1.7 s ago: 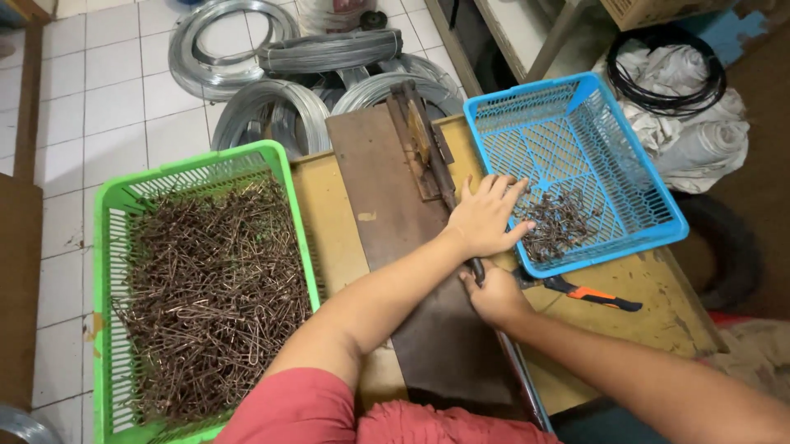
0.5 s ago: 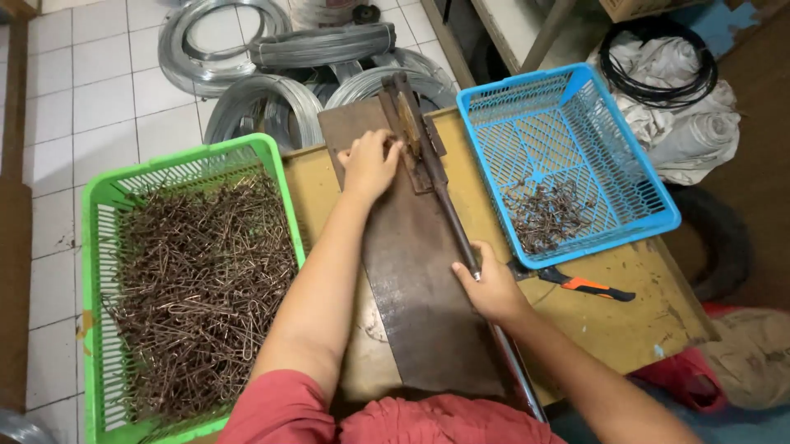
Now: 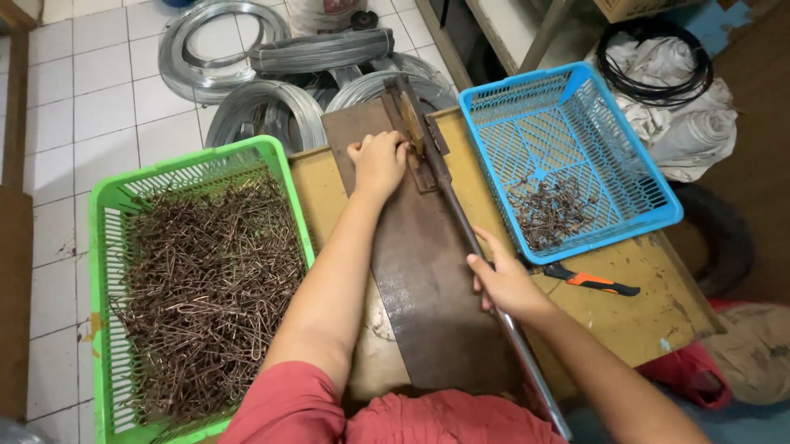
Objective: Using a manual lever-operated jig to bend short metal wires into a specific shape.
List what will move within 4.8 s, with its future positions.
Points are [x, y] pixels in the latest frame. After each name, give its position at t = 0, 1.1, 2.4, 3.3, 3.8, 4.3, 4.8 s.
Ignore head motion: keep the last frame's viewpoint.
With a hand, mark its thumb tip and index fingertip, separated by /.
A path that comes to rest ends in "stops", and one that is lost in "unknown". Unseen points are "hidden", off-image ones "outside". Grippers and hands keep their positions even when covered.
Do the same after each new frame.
short copper-colored wire loop: [413, 148] [438, 195] [523, 213] hidden hidden hidden hidden
left hand: [405, 145]/[404, 145] [424, 210]/[431, 205] [538, 219]/[537, 196] [312, 198]/[299, 175] [280, 232]/[262, 230] [254, 243]/[253, 209] [258, 212]/[256, 197]
right hand: [472, 257]/[474, 230] [481, 260]/[487, 229] [464, 261]/[478, 254] [461, 263]/[473, 254] [457, 267]/[463, 260] stops

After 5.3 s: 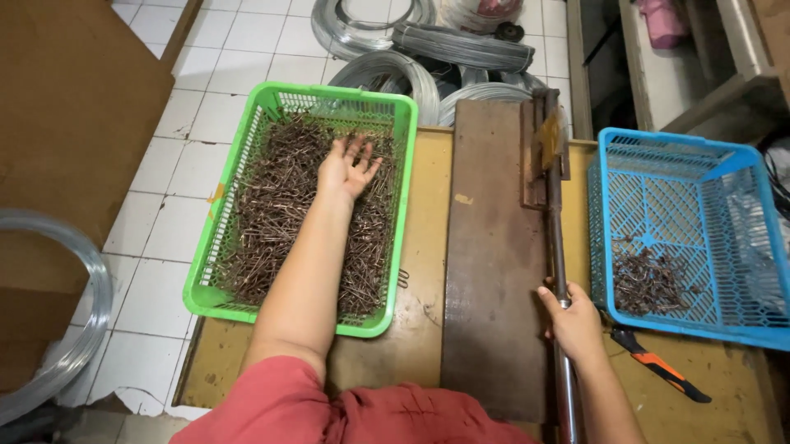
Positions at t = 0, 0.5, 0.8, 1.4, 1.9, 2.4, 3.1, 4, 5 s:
long steel jig lever: [563, 297] [562, 302] [590, 291] [603, 281] [587, 295] [582, 294] [579, 292] [574, 292] [566, 288]
short copper-colored wire loop: [359, 150] [441, 167] [499, 163] [537, 163] [539, 164] [541, 164] [543, 163] [551, 165] [551, 165]
left hand: [334, 140]/[347, 134] [443, 168]/[446, 157] [492, 169]/[490, 163] [529, 163]/[538, 159] [535, 164]/[536, 153] [536, 163]/[537, 151] [536, 159]/[537, 147] [653, 272]/[652, 249] [644, 273]/[656, 248]
right hand: [539, 289]/[546, 283] [546, 297]/[565, 268] [567, 289]/[594, 250] [579, 288]/[612, 238] [566, 292]/[590, 254] [568, 293]/[582, 260] [565, 288]/[578, 256] [555, 290]/[582, 270] [556, 285]/[562, 297]

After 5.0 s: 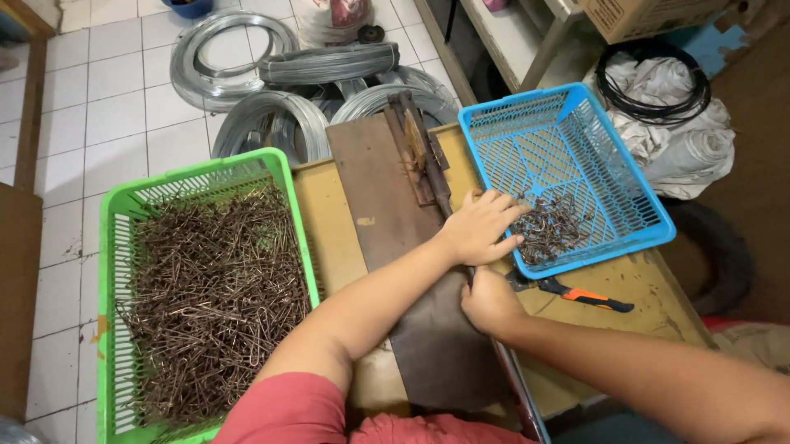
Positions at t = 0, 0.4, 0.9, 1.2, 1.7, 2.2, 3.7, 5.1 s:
long steel jig lever: [472, 276] [469, 277] [469, 275] [469, 275] [473, 279] [472, 281] [497, 249] [484, 273]
short copper-colored wire loop: [417, 169] [417, 169] [417, 169] [417, 169] [415, 166] [410, 167] [399, 169] [407, 166]
left hand: [523, 240]/[527, 211] [521, 243]/[527, 206] [522, 245]/[528, 204] [521, 243]/[526, 205] [409, 164]/[400, 153] [402, 165]/[402, 163] [392, 169]/[394, 176] [400, 152]/[398, 158]
right hand: [464, 276]/[475, 283] [460, 280]/[473, 291] [458, 278]/[472, 285] [460, 278]/[472, 284] [460, 281]/[470, 272] [455, 279]/[467, 255] [472, 240]/[474, 197] [465, 285]/[471, 245]

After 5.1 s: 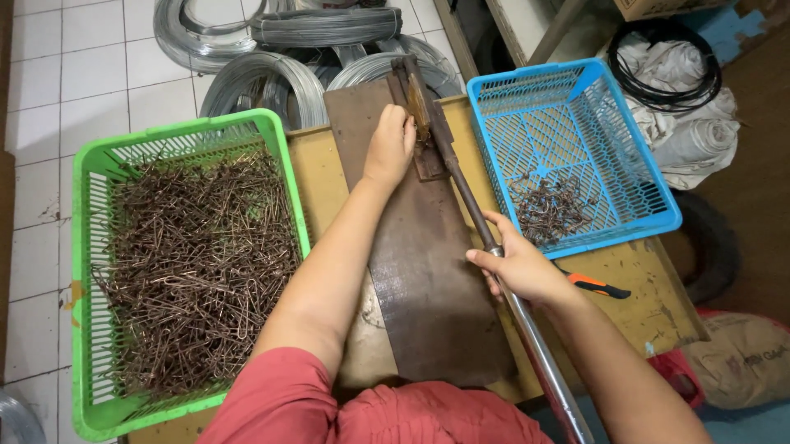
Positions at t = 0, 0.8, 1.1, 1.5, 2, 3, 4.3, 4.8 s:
long steel jig lever: [492, 248] [502, 217] [504, 212] [504, 217] [485, 255] [470, 249] stops
short copper-colored wire loop: [416, 133] [419, 132] [417, 138] [404, 132] [435, 150] [536, 201] hidden hidden
left hand: [410, 117]/[407, 125] [418, 131]/[411, 125] [420, 144]/[416, 126] [410, 140]/[405, 121] [429, 150]/[431, 132] [559, 190]/[533, 167] [272, 239]/[260, 225] [262, 231]/[257, 220]
right hand: [473, 259]/[480, 219] [492, 212]/[489, 182] [492, 209]/[487, 179] [491, 216]/[487, 181] [467, 260]/[476, 220] [455, 251]/[460, 235] [451, 252]/[456, 229] [451, 250]/[455, 227]

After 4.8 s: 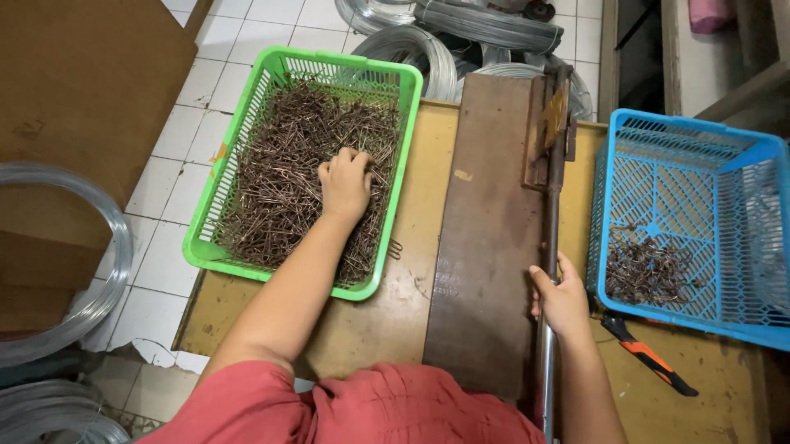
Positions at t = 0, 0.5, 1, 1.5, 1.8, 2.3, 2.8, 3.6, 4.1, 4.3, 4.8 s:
long steel jig lever: [549, 274] [550, 275] [553, 276] [561, 271] [596, 242] [587, 262] [585, 266] [582, 268] [580, 269] [578, 267] [565, 263]
short copper-colored wire loop: hidden [378, 155] [401, 161] [517, 140] [538, 135] [551, 130] [557, 131] [566, 130] [568, 132] [581, 124] [581, 124]
left hand: [370, 175]/[371, 164] [379, 163]/[379, 160] [395, 164]/[399, 150] [510, 146]/[516, 140] [522, 143]/[528, 137] [537, 137]/[541, 118] [548, 133]/[543, 109] [548, 135]/[554, 132] [549, 134]/[551, 131] [555, 114]/[560, 104] [640, 229]/[650, 197]
right hand: [533, 268]/[546, 249] [533, 268]/[546, 249] [534, 267]/[554, 247] [543, 271]/[567, 239] [576, 245]/[595, 208] [568, 267]/[593, 227] [570, 264]/[591, 229] [568, 263]/[585, 234] [567, 261]/[582, 233] [566, 260]/[581, 232] [550, 253]/[572, 234]

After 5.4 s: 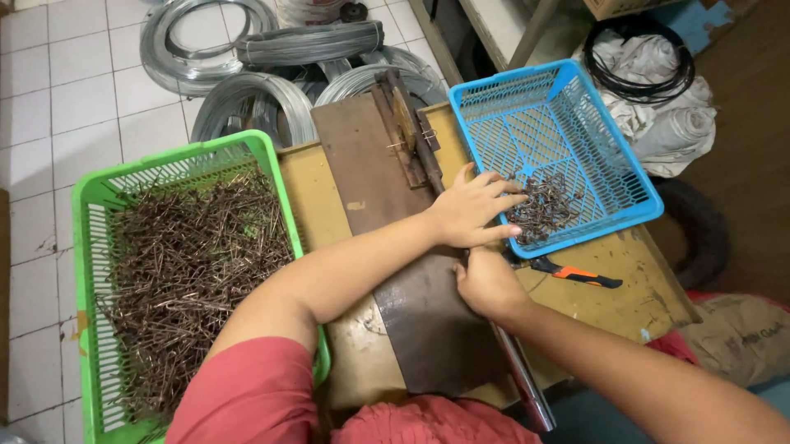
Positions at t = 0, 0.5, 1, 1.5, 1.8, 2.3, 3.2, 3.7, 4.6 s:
left hand: [521, 233]/[522, 200] [516, 231]/[521, 188] [512, 231]/[522, 182] [516, 231]/[523, 182] [486, 200]/[486, 176] [398, 131]/[397, 131] [395, 141]/[396, 147] stops
right hand: [451, 253]/[470, 253] [457, 258]/[470, 267] [456, 262]/[471, 267] [458, 258]/[472, 269] [461, 262]/[467, 245] [462, 260]/[468, 228] [453, 266]/[464, 211] [457, 260]/[460, 216] [456, 256]/[470, 211]

